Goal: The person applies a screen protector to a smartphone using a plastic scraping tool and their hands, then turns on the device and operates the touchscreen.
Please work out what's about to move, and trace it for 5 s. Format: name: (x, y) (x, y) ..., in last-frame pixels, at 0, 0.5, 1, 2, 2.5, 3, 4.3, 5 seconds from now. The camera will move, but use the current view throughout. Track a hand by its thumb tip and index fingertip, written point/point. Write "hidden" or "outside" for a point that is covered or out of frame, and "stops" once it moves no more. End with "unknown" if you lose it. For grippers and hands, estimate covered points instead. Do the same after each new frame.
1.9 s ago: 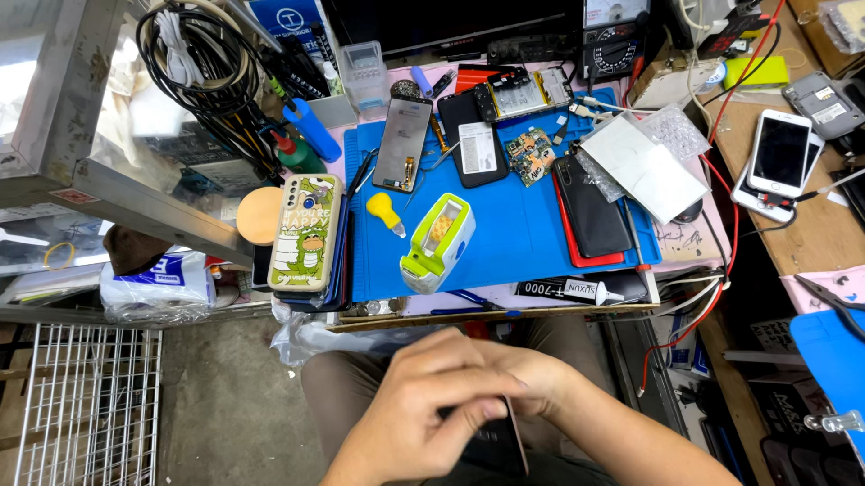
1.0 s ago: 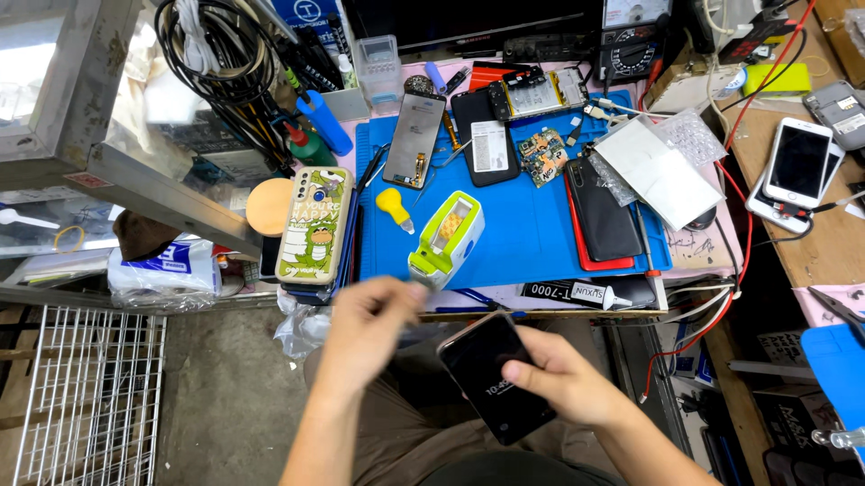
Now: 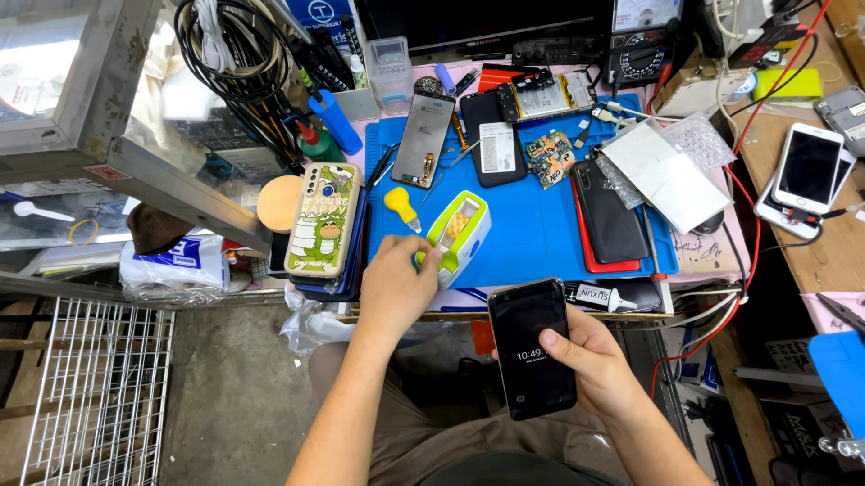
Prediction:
black smartphone: (532, 348) (532, 349) (540, 355) (527, 370) (514, 365) (525, 386) (513, 392) (504, 408)
left hand: (433, 255)/(429, 254) (422, 272)/(422, 276) (403, 272)/(408, 272) (476, 340)/(474, 313) (497, 355)/(490, 337) (495, 361)/(492, 364) (461, 342)/(473, 342) (497, 324)/(470, 364)
right hand: (545, 332)/(520, 309) (542, 329)/(515, 314) (554, 334)/(522, 312) (539, 356)/(508, 335) (510, 374)/(516, 353) (502, 388)/(529, 369) (521, 366)/(507, 349) (499, 400)/(502, 388)

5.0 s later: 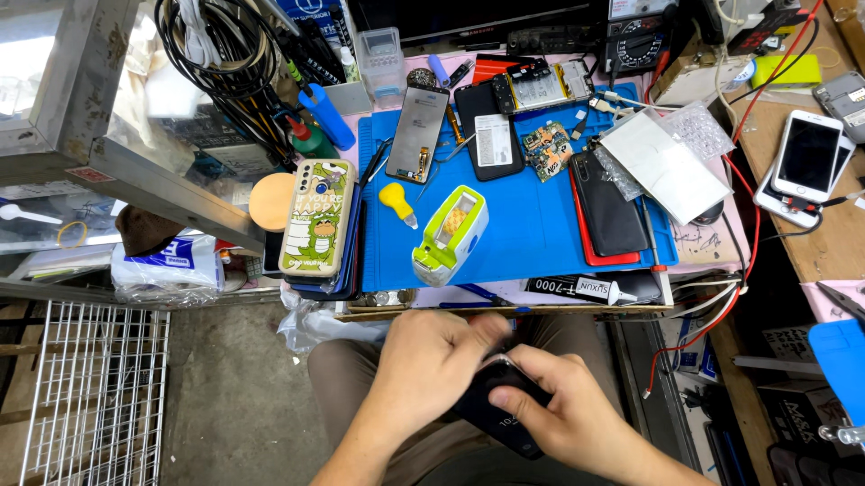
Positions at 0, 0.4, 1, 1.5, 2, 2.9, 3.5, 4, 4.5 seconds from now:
black smartphone: (500, 405) (510, 408) (505, 418) (512, 407) (515, 404) (519, 413) (506, 404) (487, 399) (486, 399)
strip of clear tape: hidden hidden hidden hidden (504, 332) (507, 340) (488, 356) (491, 370) hidden
left hand: (492, 320)/(465, 361) (497, 352)/(485, 365) (433, 244)/(427, 245) (418, 277)/(415, 277) (426, 334)/(497, 333) (436, 344)/(506, 338) (458, 357)/(474, 325) (479, 350)/(479, 369) (490, 374)/(516, 340)
right hand: (495, 396)/(498, 385) (496, 393)/(501, 382) (491, 404)/(492, 395) (494, 388)/(486, 379) (498, 373)/(482, 358) (500, 379)/(479, 360) (503, 374)/(524, 393) (491, 399)/(504, 380) (492, 414)/(491, 353)

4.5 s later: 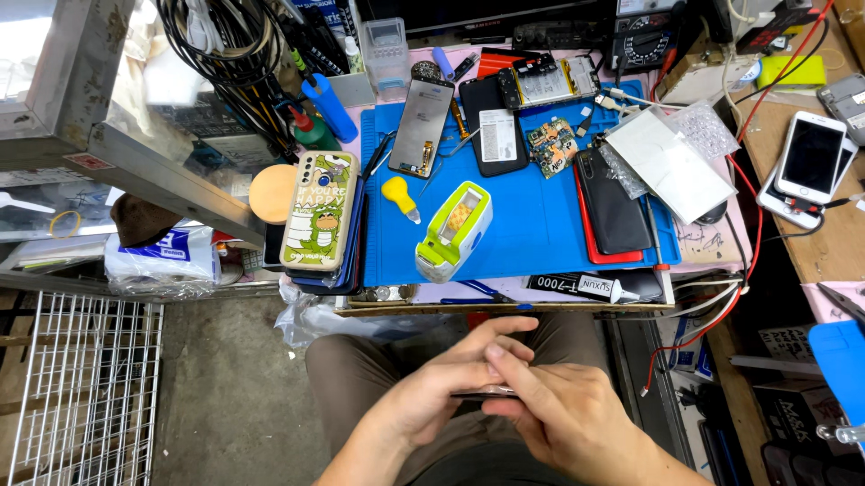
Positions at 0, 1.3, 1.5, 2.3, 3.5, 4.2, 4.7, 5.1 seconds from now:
black smartphone: (489, 393) (473, 356) (476, 364) (496, 357) (598, 310) (568, 325) (617, 290) (533, 314)
black phone case with white label: (493, 127) (493, 127) (493, 127) (493, 127) (494, 118) (505, 283) (517, 290) (531, 317)
left hand: (494, 367)/(520, 334) (453, 316)/(463, 326) (459, 330)/(465, 329) (451, 311)/(473, 300) (479, 128)/(480, 127) (533, 224)/(519, 185) (504, 306)/(473, 227) (526, 329)/(512, 253)
right hand: (495, 407)/(497, 346) (495, 367)/(505, 346) (494, 372)/(504, 364) (504, 353)/(497, 350) (620, 293)/(596, 287) (588, 313)/(564, 290) (643, 288)/(615, 259) (541, 307)/(566, 238)

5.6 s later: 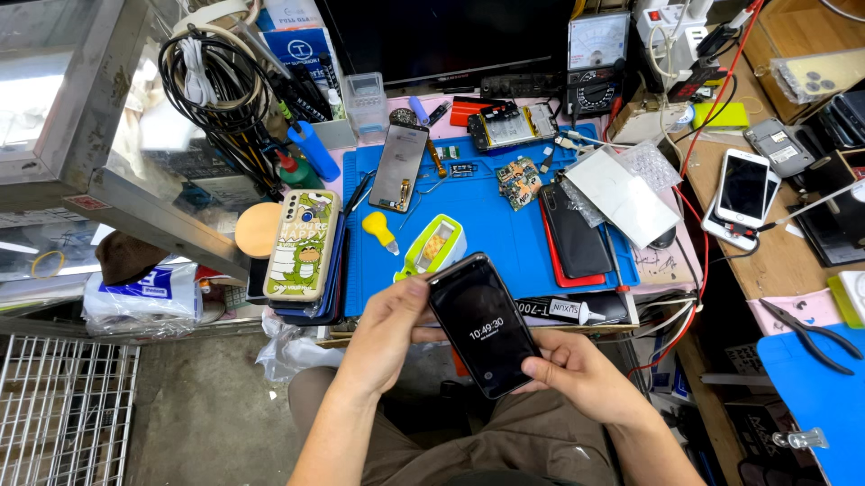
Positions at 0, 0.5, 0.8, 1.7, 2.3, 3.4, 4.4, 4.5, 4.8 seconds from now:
black smartphone: (482, 327) (479, 347) (475, 353) (511, 326) (490, 351) (498, 353) (538, 345) (541, 341) (549, 346)
black phone case with white label: (482, 329) (480, 349) (477, 354) (515, 328) (488, 361) (497, 360) (541, 348) (544, 344) (551, 349)
left hand: (423, 292)/(447, 279) (443, 305)/(457, 297) (475, 299)/(476, 297) (471, 397)/(467, 365) (453, 335)/(418, 263) (500, 336)/(501, 308) (487, 359)/(489, 316) (510, 419)/(517, 383) (500, 433)/(511, 399)
right hand: (527, 363)/(506, 349) (522, 381)/(504, 370) (518, 387)/(497, 377) (559, 326)/(508, 316) (555, 350)/(490, 325) (516, 380)/(519, 327) (588, 320)/(517, 309) (591, 311)/(520, 300) (600, 317)/(522, 305)

